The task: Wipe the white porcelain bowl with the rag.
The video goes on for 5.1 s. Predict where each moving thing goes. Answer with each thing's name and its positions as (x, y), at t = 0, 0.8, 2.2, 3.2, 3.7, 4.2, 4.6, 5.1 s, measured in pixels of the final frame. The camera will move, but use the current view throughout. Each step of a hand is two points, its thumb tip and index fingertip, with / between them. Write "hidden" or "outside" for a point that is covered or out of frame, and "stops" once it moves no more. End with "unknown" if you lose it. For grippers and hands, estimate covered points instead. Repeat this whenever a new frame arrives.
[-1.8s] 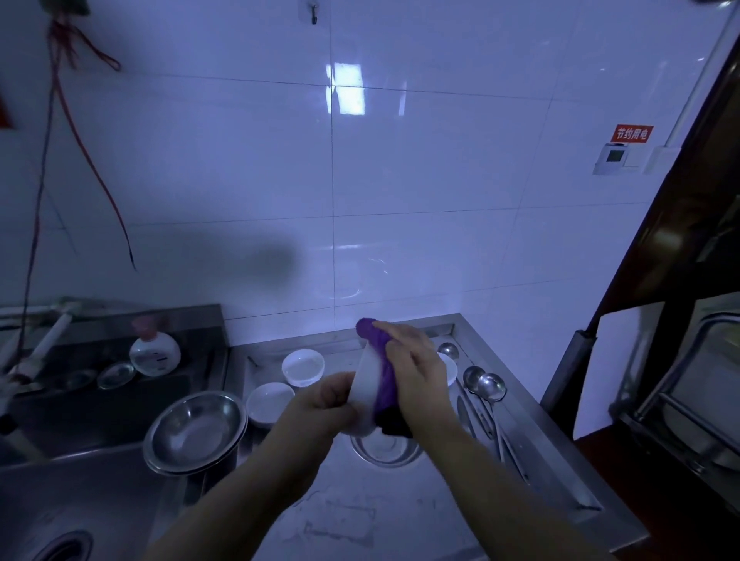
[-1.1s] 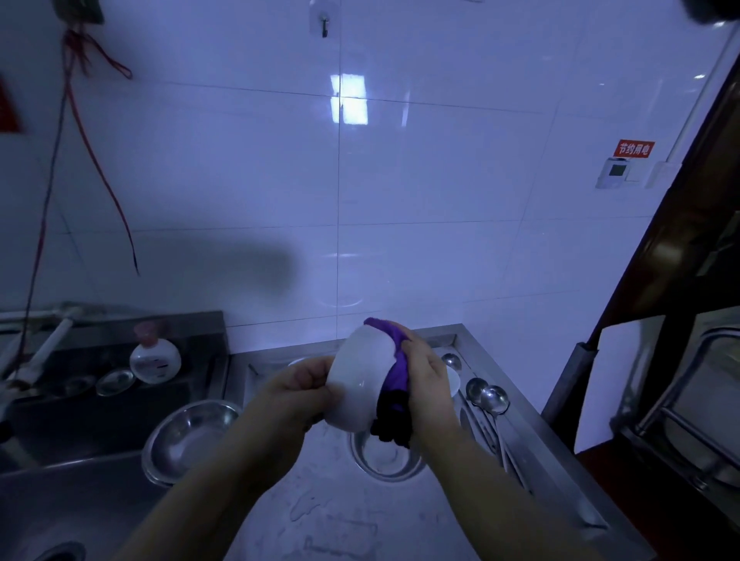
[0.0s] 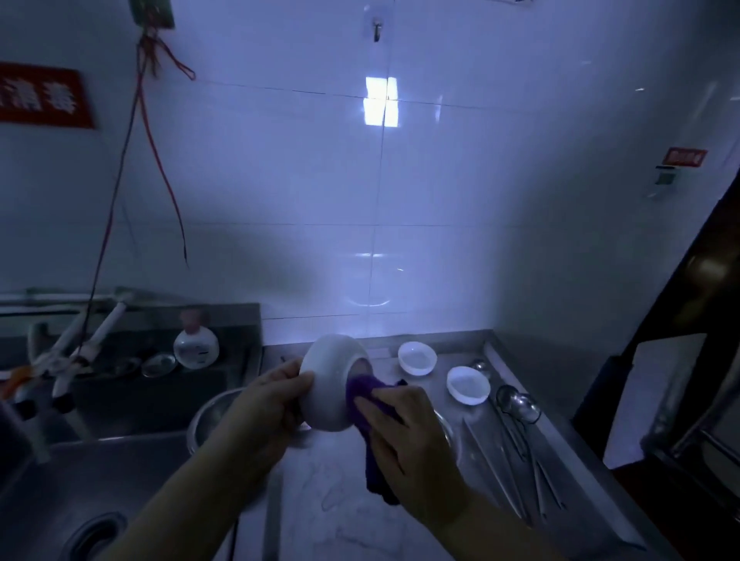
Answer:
purple rag: (370, 419) (385, 395) (415, 363) (374, 441) (347, 450) (348, 444) (381, 441) (399, 449)
white porcelain bowl: (334, 382) (345, 380) (405, 413) (228, 413) (230, 415) (232, 416) (235, 422) (235, 422)
white porcelain bowl: (302, 404) (302, 404) (302, 404) (302, 404) (302, 404) (302, 404) (302, 404) (325, 416)
left hand: (312, 379)/(328, 364) (320, 376)/(335, 364) (407, 388)/(416, 381) (248, 411)/(249, 411) unknown
right hand: (371, 417)/(360, 391) (397, 381)/(384, 346) (423, 360)/(404, 353) (370, 413)/(357, 410) (347, 428)/(335, 420) (350, 421)/(338, 412) (384, 421)/(375, 408) (396, 429)/(387, 416)

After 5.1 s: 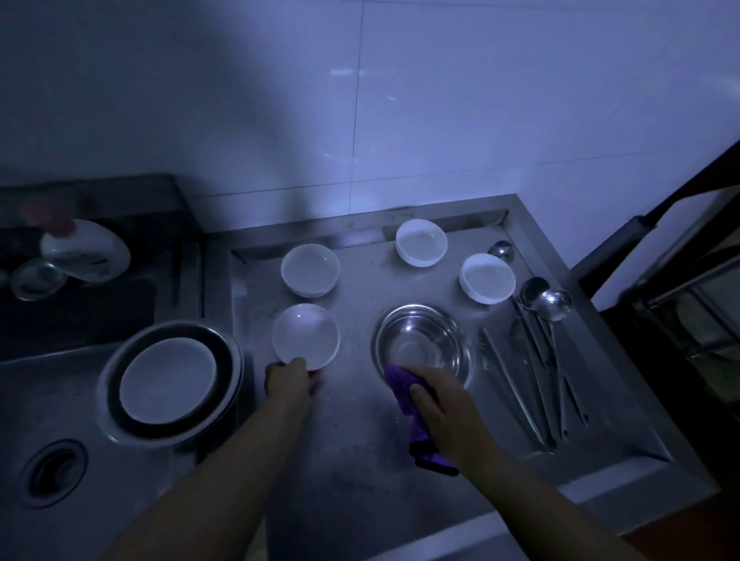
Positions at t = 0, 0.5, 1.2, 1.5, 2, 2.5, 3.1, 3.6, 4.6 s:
purple rag: (417, 419) (451, 392) (578, 442) (497, 390) (530, 414) (580, 394) (590, 364) (545, 452) (589, 421)
white porcelain bowl: (305, 337) (397, 377) (430, 408) (447, 384) (474, 371) (482, 318) (493, 273) (494, 399) (512, 349)
left hand: (303, 366)/(293, 362) (371, 403)/(373, 383) (464, 429)/(464, 412) (492, 428)/(505, 394) (525, 394)/(532, 332) (490, 365)/(528, 353) (540, 361)/(521, 302) (576, 442)/(565, 387) (631, 436)/(587, 333)
right hand: (411, 387)/(398, 369) (452, 347)/(436, 333) (589, 445)/(576, 383) (487, 485)/(464, 423) (528, 449)/(519, 454) (520, 457)/(508, 436) (547, 413)/(540, 383) (531, 470)/(546, 491) (572, 457)/(555, 450)

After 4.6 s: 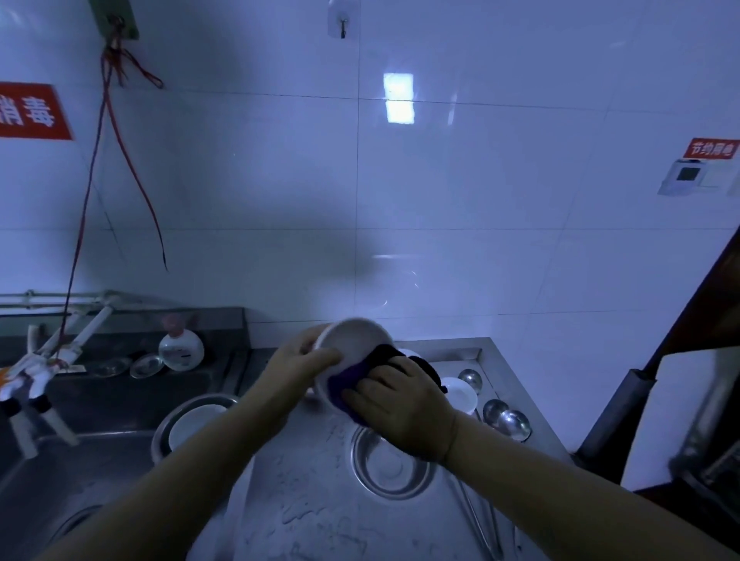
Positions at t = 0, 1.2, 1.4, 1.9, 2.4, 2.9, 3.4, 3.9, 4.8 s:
purple rag: (361, 375) (346, 397) (350, 396) (354, 382) (350, 408) (360, 400) (397, 404) (429, 370) (425, 345)
white porcelain bowl: (354, 361) (348, 373) (352, 375) (347, 369) (354, 371) (359, 369) (368, 380) (360, 388) (395, 351)
left hand: (344, 354)/(350, 333) (327, 356)/(346, 335) (342, 360)/(364, 339) (331, 350)/(346, 333) (343, 352)/(355, 336) (346, 338)/(357, 333) (357, 375)/(356, 327) (341, 401)/(345, 393) (385, 365)/(400, 346)
right hand: (353, 389)/(347, 386) (362, 418)/(347, 392) (355, 394)/(347, 377) (354, 376)/(354, 368) (336, 421)/(338, 396) (351, 425)/(346, 402) (377, 423)/(378, 398) (423, 370)/(410, 344) (420, 309)/(398, 295)

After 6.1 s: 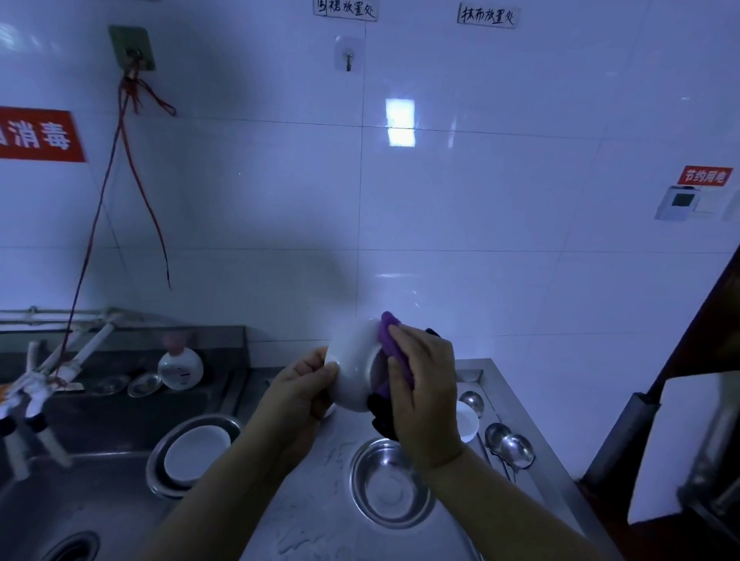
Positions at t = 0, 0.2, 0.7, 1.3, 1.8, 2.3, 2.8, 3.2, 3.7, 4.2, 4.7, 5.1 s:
purple rag: (392, 364) (375, 360) (382, 360) (370, 363) (389, 366) (400, 379) (410, 392) (403, 401) (391, 391) (354, 378) (295, 435) (287, 464)
white porcelain bowl: (356, 365) (354, 352) (355, 363) (355, 363) (360, 354) (360, 361) (373, 369) (365, 372) (363, 400) (335, 408) (272, 429) (185, 428)
left hand: (340, 369)/(357, 356) (332, 357)/(351, 353) (335, 356)/(354, 351) (355, 363)/(368, 355) (347, 353)/(361, 349) (337, 359)/(355, 355) (338, 364)/(351, 357) (336, 377)/(352, 365) (334, 398)/(352, 391) (315, 400)/(331, 396) (235, 420)/(251, 413) (186, 431)/(187, 441)
right hand: (395, 353)/(394, 329) (364, 385)/(355, 369) (388, 360)/(380, 346) (375, 356)/(371, 329) (374, 416)/(362, 384) (380, 405)/(382, 390) (421, 365)/(410, 348) (410, 386)/(406, 363) (399, 371)/(386, 353) (356, 370)/(350, 343) (300, 399)/(289, 386) (299, 436)/(291, 421)

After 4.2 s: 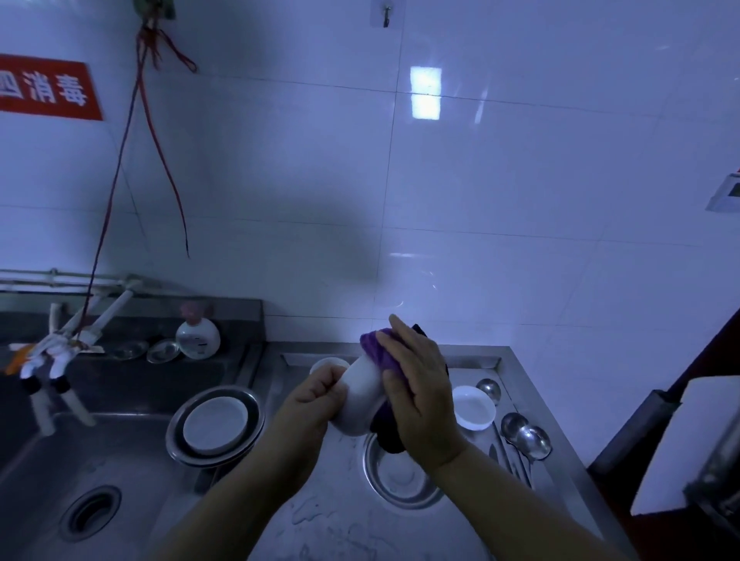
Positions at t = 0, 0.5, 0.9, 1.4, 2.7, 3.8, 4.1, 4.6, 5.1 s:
purple rag: (386, 368) (318, 419) (306, 444) (316, 457) (410, 432) (365, 432) (369, 393) (342, 415) (389, 397)
white porcelain bowl: (360, 394) (293, 410) (203, 401) (211, 414) stops
white porcelain bowl: (328, 368) (328, 368) (328, 368) (328, 368) (333, 373) (325, 394) (303, 404) (321, 408) (387, 396)
left hand: (342, 387)/(360, 385) (257, 400)/(273, 394) (205, 405)/(206, 414) (183, 470)/(196, 449) (327, 393)/(317, 397) (324, 425)/(317, 377) (291, 388)/(288, 378) (305, 386)/(310, 384) (367, 373)/(379, 361)
right hand: (389, 359)/(382, 330) (323, 382)/(312, 369) (317, 416)/(310, 401) (326, 429)/(324, 415) (410, 423)/(405, 400) (364, 394)/(362, 375) (354, 386)/(385, 368) (316, 476)/(334, 418) (388, 445)/(367, 432)

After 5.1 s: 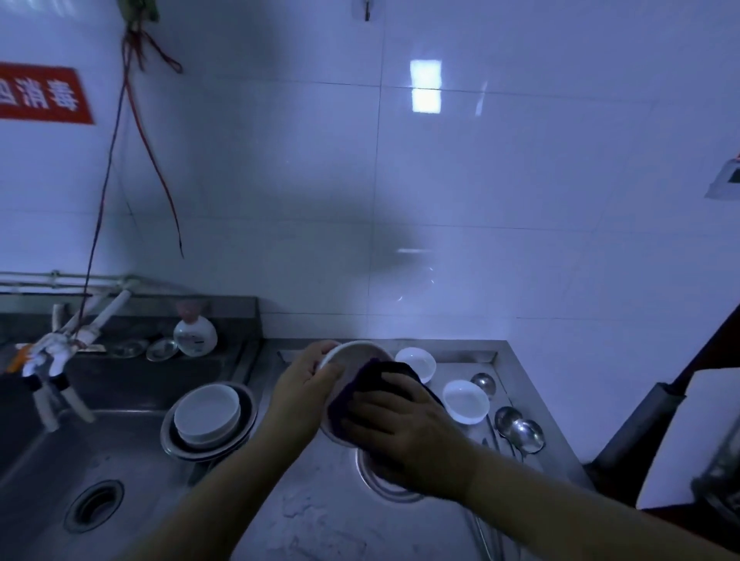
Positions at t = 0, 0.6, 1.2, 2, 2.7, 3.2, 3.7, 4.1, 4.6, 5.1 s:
purple rag: (364, 390) (380, 403) (393, 385) (402, 387) (390, 417) (386, 434) (381, 418) (380, 428) (367, 444) (398, 449)
white porcelain bowl: (356, 387) (382, 376) (386, 364) (399, 362) (392, 391) (393, 407) (389, 370) (382, 408) (376, 412) (385, 411)
left hand: (338, 366)/(352, 354) (360, 367)/(372, 353) (380, 379)/(373, 352) (382, 383)/(381, 355) (377, 400)/(385, 372) (374, 398)/(390, 371) (367, 374)/(368, 347) (366, 391)/(389, 361) (356, 398)/(387, 377) (362, 428)/(381, 385)
right hand: (362, 436)/(342, 423) (358, 440)/(355, 405) (375, 412)/(372, 399) (387, 411)/(381, 400) (390, 431)/(382, 426) (392, 435)/(383, 429) (360, 427)/(359, 401) (389, 426)/(374, 409) (372, 461)/(344, 441) (405, 469)/(381, 437)

